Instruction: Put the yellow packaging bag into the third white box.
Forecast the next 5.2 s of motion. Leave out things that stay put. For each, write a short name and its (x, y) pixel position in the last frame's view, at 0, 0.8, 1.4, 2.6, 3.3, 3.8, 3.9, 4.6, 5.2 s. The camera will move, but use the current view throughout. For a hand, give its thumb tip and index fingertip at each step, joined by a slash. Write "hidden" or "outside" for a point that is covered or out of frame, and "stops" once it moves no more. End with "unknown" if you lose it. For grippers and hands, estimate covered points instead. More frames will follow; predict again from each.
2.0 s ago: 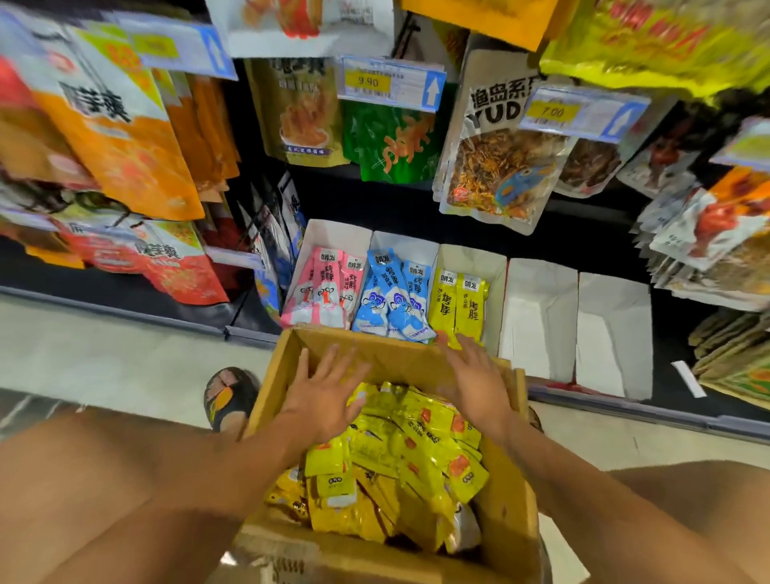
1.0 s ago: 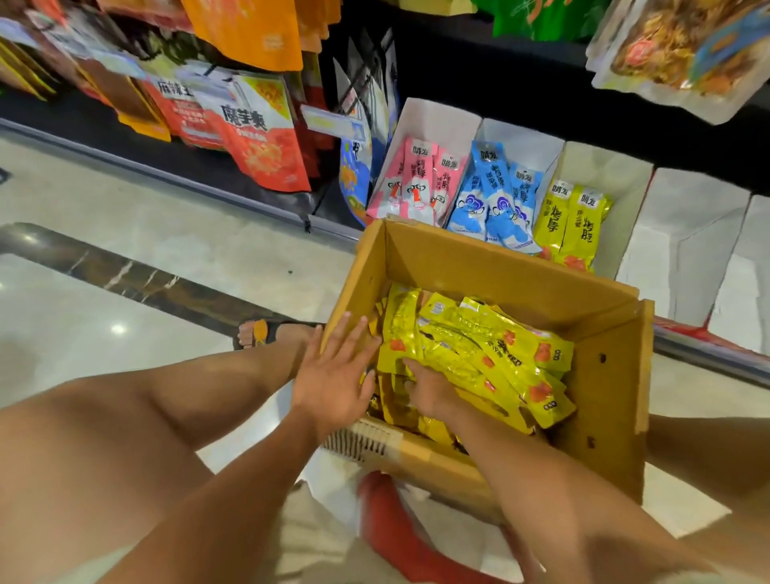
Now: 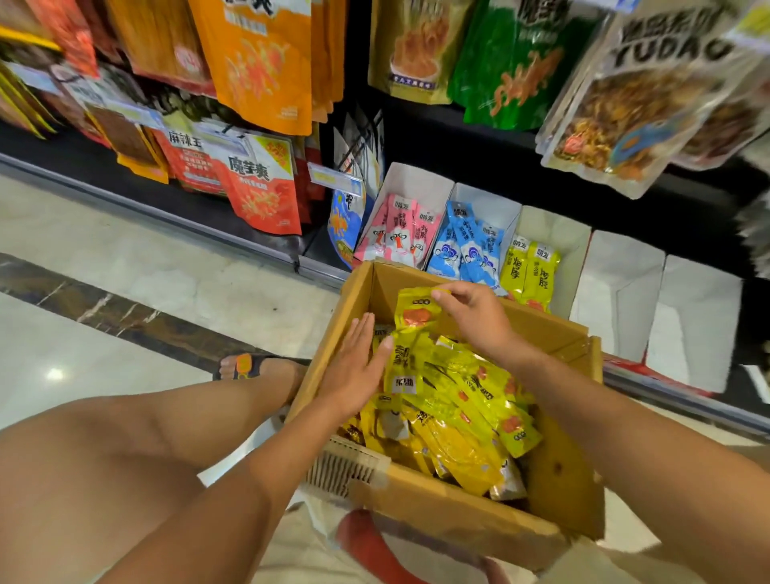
yellow snack packet: (410, 340) (347, 330) (337, 326) (406, 269) (466, 238) (498, 247) (494, 247) (478, 213) (496, 211)
yellow snack packet: hidden (387, 364) (387, 364) (484, 277) (469, 232) (494, 258) (491, 258) (540, 268) (551, 255)
left hand: (390, 337)/(372, 312) (351, 327)/(350, 337) (336, 325)/(340, 318) (402, 259)/(406, 266) (471, 220)/(470, 229) (509, 252)/(499, 237) (505, 249)/(498, 237) (459, 217)/(466, 212) (459, 199)/(430, 191)
right hand: (434, 295)/(429, 300) (429, 313)/(429, 299) (393, 404)/(404, 400) (537, 268)/(543, 272) (515, 280)/(524, 281) (505, 244)/(503, 259) (504, 245)/(504, 261) (515, 265)/(522, 259) (513, 256)/(528, 247)

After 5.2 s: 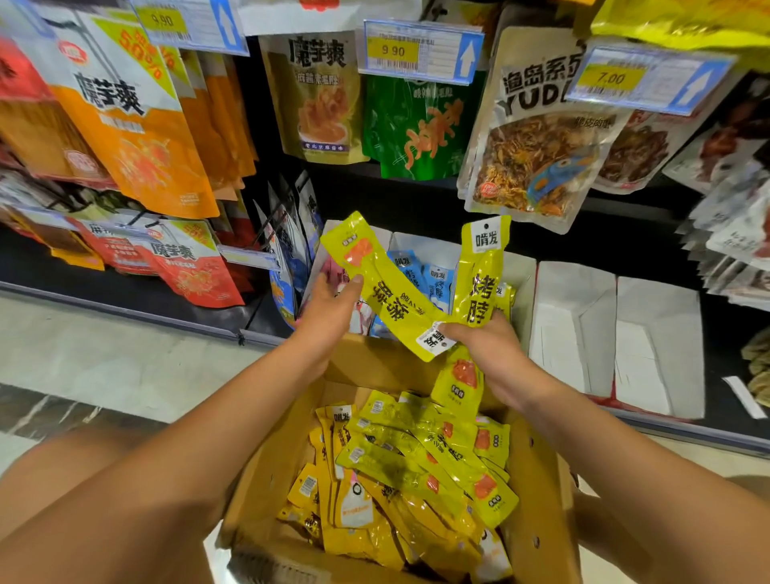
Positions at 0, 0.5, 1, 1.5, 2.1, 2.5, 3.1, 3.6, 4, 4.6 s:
yellow snack packet: (387, 290) (403, 349) (389, 368) (372, 318) (413, 298) (411, 294) (398, 284) (394, 282) (393, 284) (392, 289)
yellow snack packet: (474, 313) (474, 300) (478, 299) (442, 319) (451, 304) (492, 307) (474, 309) (468, 314) stops
left hand: (361, 273)/(338, 263) (403, 366)/(395, 323) (400, 374)/(403, 366) (390, 297)/(382, 287) (441, 291)/(436, 278) (425, 289)/(421, 276) (404, 280)/(405, 271) (401, 277)/(402, 267) (399, 281)/(401, 269) (399, 286)/(400, 275)
right hand: (429, 324)/(450, 308) (450, 313)/(453, 296) (454, 306)/(453, 296) (430, 310)/(428, 302) (469, 305)/(471, 302) (507, 307)/(513, 306) (489, 312)/(489, 308) (483, 322)/(482, 316) (470, 330)/(486, 318) (470, 338)/(474, 310)

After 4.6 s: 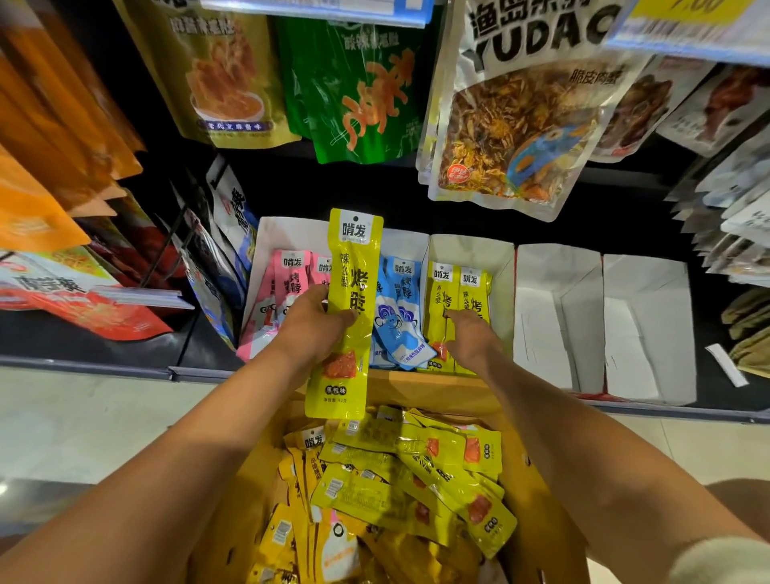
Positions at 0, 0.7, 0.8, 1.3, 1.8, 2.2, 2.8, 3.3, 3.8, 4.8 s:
yellow snack packet: (346, 315) (379, 321) (388, 323) (469, 313) (478, 314) stops
left hand: (355, 312)/(355, 295) (388, 318)/(379, 303) (397, 322)/(384, 307) (387, 343)/(379, 309) (381, 386)/(365, 343) (383, 385)/(366, 342) (375, 390)/(362, 346) (369, 487)/(361, 427) outside/(318, 544) outside/(316, 548)
right hand: (448, 344)/(449, 310) (382, 348)/(400, 297) (371, 367)/(401, 304) (445, 330)/(474, 296) (456, 322)/(486, 303) (452, 331)/(483, 311) (463, 346)/(484, 317) (454, 434)/(465, 384) (408, 551)/(405, 510) (404, 510)/(393, 513)

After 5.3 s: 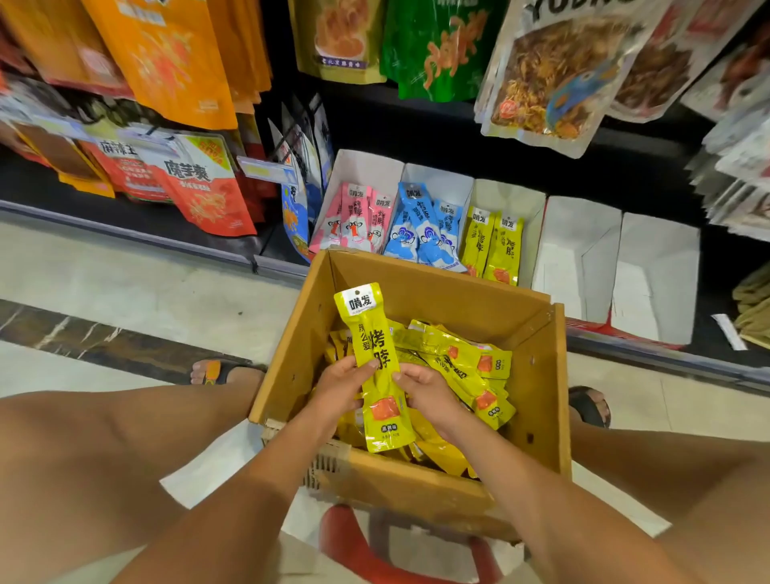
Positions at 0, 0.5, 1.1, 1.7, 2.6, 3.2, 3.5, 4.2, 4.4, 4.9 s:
yellow snack packet: (375, 367) (358, 359) (357, 368) (353, 362) (426, 238) (427, 204) (422, 208) stops
yellow snack packet: hidden hidden (442, 346) (438, 345) (516, 243) (514, 223) (488, 228) (484, 231) (483, 230) (479, 228)
left hand: (376, 361)/(382, 360) (368, 364)/(366, 354) (362, 370)/(362, 360) (358, 367)/(356, 357) (444, 236)/(422, 231) (435, 202)/(435, 195) (429, 208)/(421, 208) (431, 205)/(415, 207) (427, 207)/(419, 209) (425, 210)/(419, 204)
right hand: (395, 376)/(384, 371) (412, 368)/(409, 361) (436, 364)/(428, 340) (435, 365)/(431, 359) (522, 254)/(514, 256) (507, 236)/(519, 233) (487, 244)/(498, 241) (469, 266)/(478, 237) (467, 267)/(478, 236) (462, 261)/(470, 242)

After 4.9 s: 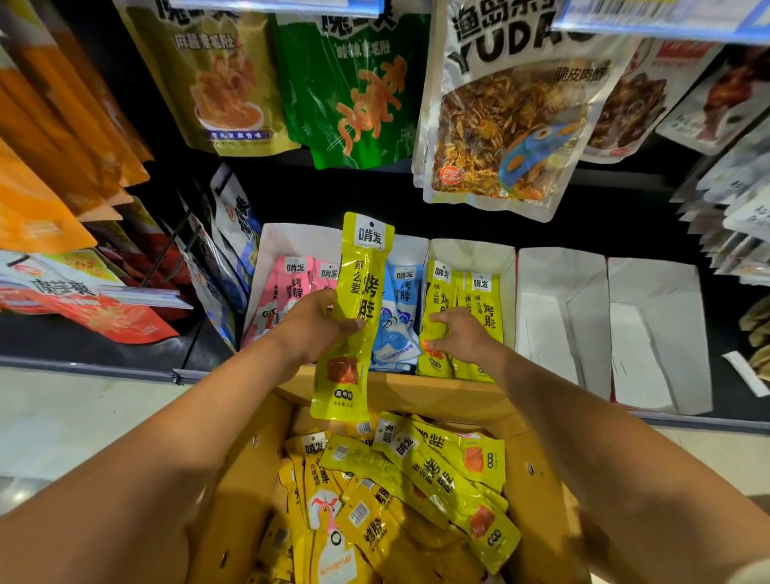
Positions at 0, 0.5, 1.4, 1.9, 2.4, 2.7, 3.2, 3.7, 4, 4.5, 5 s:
yellow snack packet: (354, 318) (352, 320) (354, 325) (362, 318) (425, 308) (483, 320) stops
yellow snack packet: (446, 488) (446, 488) (446, 488) (446, 488) (446, 488) (446, 488) (446, 488) (446, 488) (446, 488) (436, 476) (445, 513)
left hand: (361, 320)/(350, 318) (364, 323)/(353, 325) (362, 326)/(355, 308) (362, 326)/(371, 311) (373, 330)/(370, 306) (360, 397)/(360, 355) (355, 404)/(358, 359) (353, 418)/(357, 369) (329, 457)/(335, 401) (273, 527)/(272, 467) (280, 529)/(271, 468)
right hand: (426, 347)/(433, 317) (433, 351)/(434, 317) (435, 359)/(440, 325) (356, 323)/(372, 277) (402, 328)/(427, 284) (463, 331)/(489, 304) (469, 331)/(488, 319) (472, 351)/(484, 327) (444, 399)/(447, 362) (453, 520)/(452, 482) (443, 508)/(451, 490)

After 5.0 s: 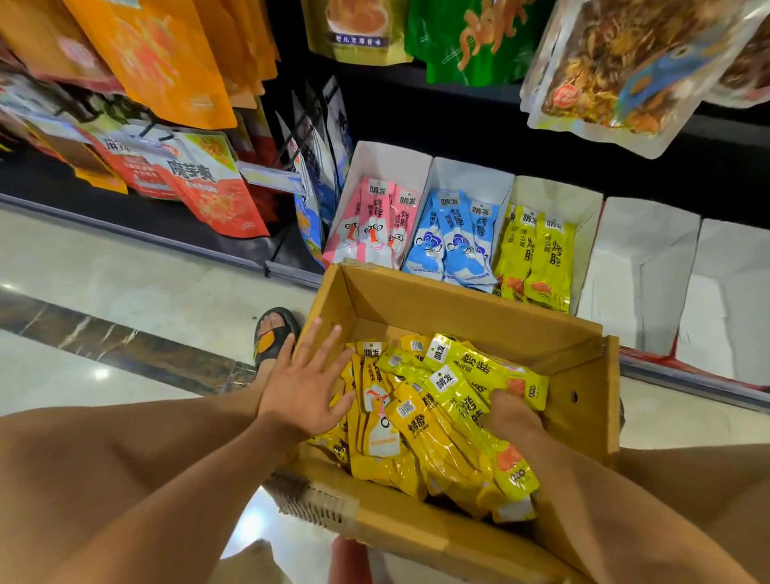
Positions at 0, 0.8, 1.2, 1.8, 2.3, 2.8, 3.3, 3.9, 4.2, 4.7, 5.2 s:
yellow snack packet: (481, 427) (441, 378) (393, 384) (365, 383) (365, 382) (373, 363) (373, 279) (401, 283) (421, 270) (445, 252) (441, 237)
yellow snack packet: (415, 374) (415, 374) (415, 374) (415, 374) (454, 394) (465, 364) (509, 279) (509, 256) (471, 235) (483, 258) (556, 240)
left hand: (355, 388)/(349, 344) (389, 372)/(375, 339) (398, 381)/(404, 372) (371, 377)/(371, 370) (371, 374)/(372, 365) (381, 353)/(386, 344) (380, 267)/(387, 265) (402, 264)/(408, 266) (444, 227)/(422, 239) (482, 239)/(473, 225) (450, 223)/(452, 212)
right hand: (484, 418)/(492, 407) (452, 376)/(458, 386) (414, 385)/(411, 378) (489, 448)/(463, 432) (489, 434)/(470, 416) (483, 351)/(479, 352) (574, 253)/(565, 237) (539, 279)/(533, 250) (510, 283)/(500, 241) (502, 266)/(505, 258) (567, 251)/(572, 250)

